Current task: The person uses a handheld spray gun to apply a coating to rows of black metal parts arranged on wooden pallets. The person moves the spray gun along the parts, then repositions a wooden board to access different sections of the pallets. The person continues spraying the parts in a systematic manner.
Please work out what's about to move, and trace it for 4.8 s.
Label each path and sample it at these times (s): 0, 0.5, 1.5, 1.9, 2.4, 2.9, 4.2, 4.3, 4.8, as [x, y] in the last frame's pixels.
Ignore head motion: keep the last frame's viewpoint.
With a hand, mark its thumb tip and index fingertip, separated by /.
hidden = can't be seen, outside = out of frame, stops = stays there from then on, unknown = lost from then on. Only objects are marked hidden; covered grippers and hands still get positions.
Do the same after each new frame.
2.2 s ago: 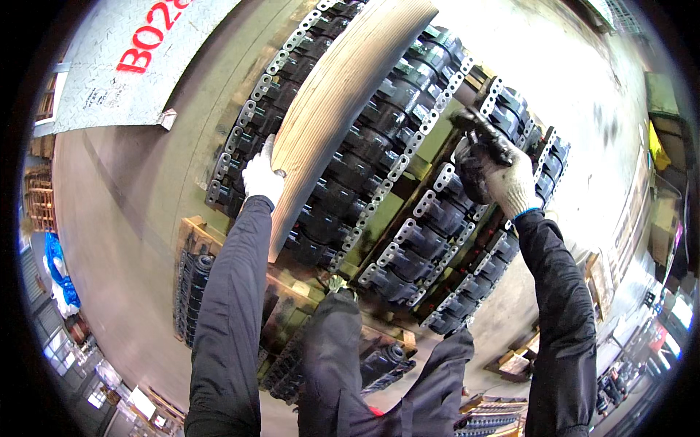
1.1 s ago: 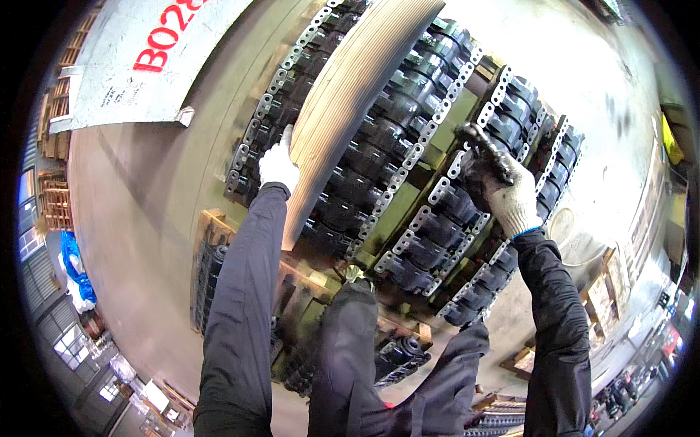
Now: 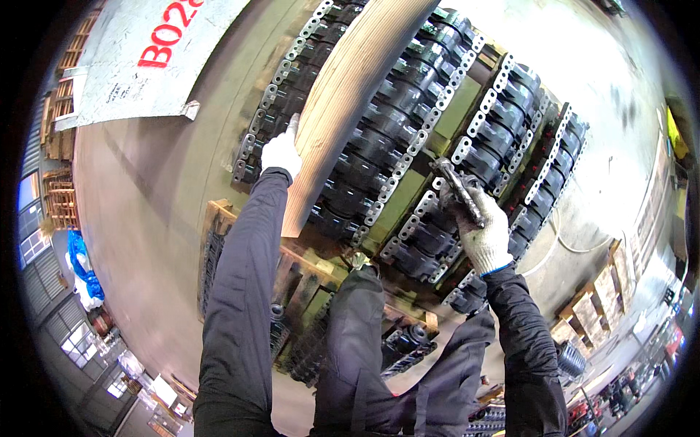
long paint-edged cardboard strip: [346, 82] [345, 83] [340, 102] [339, 102] [339, 107] [337, 111] [343, 91] [341, 91] [345, 85]
black paint spray gun: [460, 196] [468, 202] [423, 242] [403, 264] [393, 289] [409, 276] [495, 154] [490, 165] [518, 107]
right hand: [458, 214]/[466, 194] [467, 224]/[475, 202] [429, 261]/[429, 237] [413, 285]/[409, 261] [404, 310]/[397, 287] [419, 297]/[414, 274] [492, 169]/[499, 154] [488, 179]/[494, 160] [518, 115]/[523, 104]

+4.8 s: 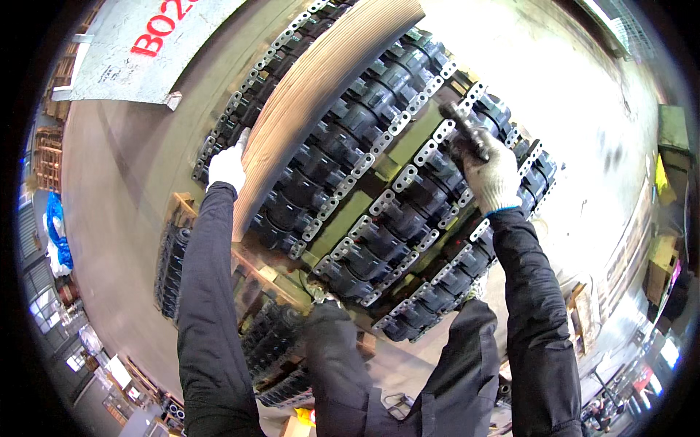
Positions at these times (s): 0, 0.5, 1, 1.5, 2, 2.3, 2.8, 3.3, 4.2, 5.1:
long paint-edged cardboard strip: [301, 101] [305, 92] [307, 90] [304, 84] [111, 211] [278, 275] [370, 286] [375, 242] [380, 182] [388, 151]
black paint spray gun: [463, 138] [493, 112] [493, 111] [472, 180] [494, 243] [492, 260] [524, 257] [558, 213] [556, 246] [552, 269]
left hand: [236, 162]/[245, 126] [234, 167]/[240, 130] [241, 168]/[244, 129] [238, 153]/[235, 145] [228, 246]/[227, 241] [349, 268]/[340, 252] [411, 306]/[412, 282] [376, 284]/[375, 275] [386, 190]/[387, 188] [350, 210]/[356, 205]
right hand: [460, 147]/[469, 136] [490, 113]/[495, 107] [491, 110]/[497, 104] [480, 183]/[481, 173] [518, 241]/[510, 239] [510, 262]/[497, 253] [531, 230]/[518, 226] [588, 203]/[569, 200] [578, 248]/[564, 255] [549, 282]/[553, 264]

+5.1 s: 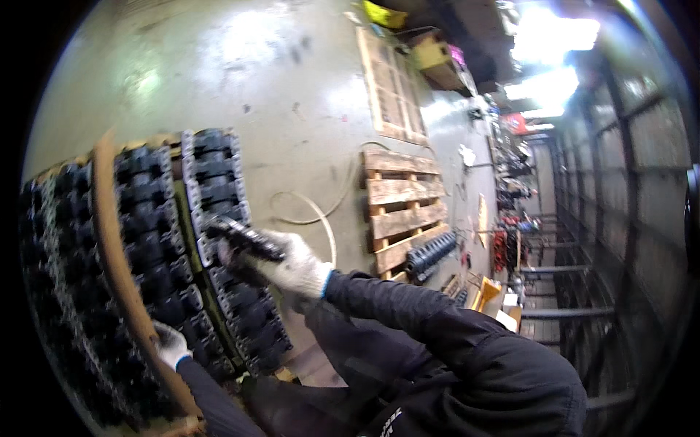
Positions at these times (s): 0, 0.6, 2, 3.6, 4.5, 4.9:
long paint-edged cardboard strip: [118, 273] [135, 306] [135, 297] [135, 305] stops
black paint spray gun: [245, 247] [243, 256] [134, 180] [142, 265] [156, 321] [161, 361]
left hand: [145, 340]/[146, 329] [152, 327]/[152, 320] [154, 324]/[154, 318] [152, 320]/[150, 314] stops
right hand: [251, 262]/[244, 241] [255, 248]/[261, 254] [120, 172]/[130, 160] [150, 270]/[142, 260] [161, 324]/[157, 320] [172, 363]/[161, 358]

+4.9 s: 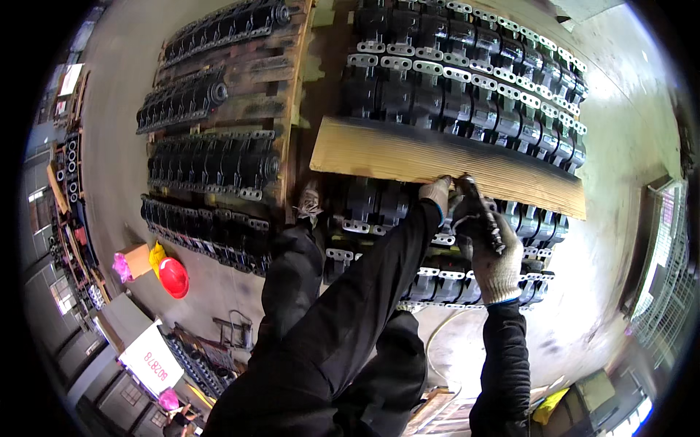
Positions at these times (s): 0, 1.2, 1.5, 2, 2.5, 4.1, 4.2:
long paint-edged cardboard strip: [459, 162] [392, 120] [210, 53] [221, 356] [596, 402] [417, 429] [412, 429]
black paint spray gun: [477, 216] outside outside outside outside [425, 431] [423, 436]
left hand: [443, 174]/[449, 176] [291, 156]/[307, 155] [103, 185]/[137, 164] [201, 403]/[256, 322] [583, 381]/[575, 355] [442, 414]/[438, 413] [435, 421]/[433, 417]
right hand: [470, 230]/[477, 218] outside outside outside outside [439, 414]/[437, 409] [438, 420]/[433, 415]

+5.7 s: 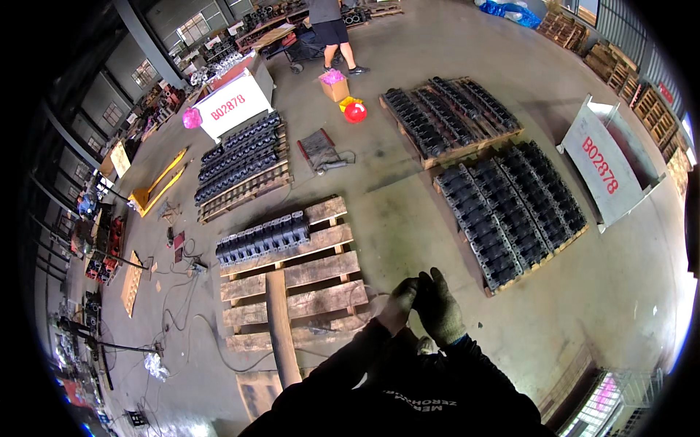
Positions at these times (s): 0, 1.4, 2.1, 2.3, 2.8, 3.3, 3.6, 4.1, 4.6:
left hand: [406, 287]/[416, 282] [417, 177]/[420, 180] [412, 144]/[417, 141] [405, 134]/[405, 133] [390, 154]/[387, 142] [367, 163]/[375, 153] [390, 162]/[391, 162] [386, 170]/[387, 158] [362, 169]/[366, 169]
right hand: [429, 289]/[418, 277] [420, 191]/[416, 187] [432, 151]/[423, 156] [404, 152]/[400, 161] [389, 164]/[391, 161] [375, 144]/[372, 148] [387, 149]/[388, 145] [380, 136]/[378, 139] [360, 149]/[355, 150]

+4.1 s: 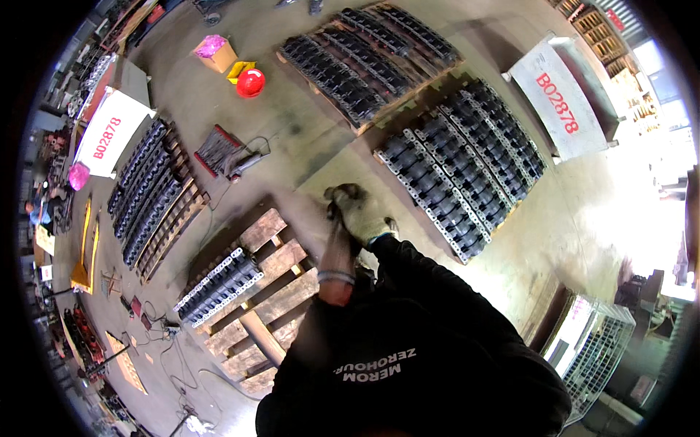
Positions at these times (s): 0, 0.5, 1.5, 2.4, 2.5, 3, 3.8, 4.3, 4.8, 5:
pair of stained work gloves: hidden hidden [324, 237] [318, 253] [310, 254] [299, 299] [295, 281] hidden hidden hidden
left hand: [355, 239]/[348, 214] [313, 225]/[315, 214] [315, 228]/[316, 216] [320, 279]/[329, 266] [307, 289]/[324, 279] [310, 306]/[306, 308] [350, 321]/[347, 321] [265, 151]/[269, 145] [243, 105]/[249, 108] [237, 93]/[244, 94]
right hand: [334, 196]/[329, 196] [317, 242]/[304, 234] [368, 278]/[345, 252] [318, 256]/[309, 239] [314, 263]/[307, 253] [350, 243]/[341, 236] [437, 200]/[439, 199] [319, 116]/[317, 118] [262, 98]/[259, 98] [250, 83]/[246, 84]

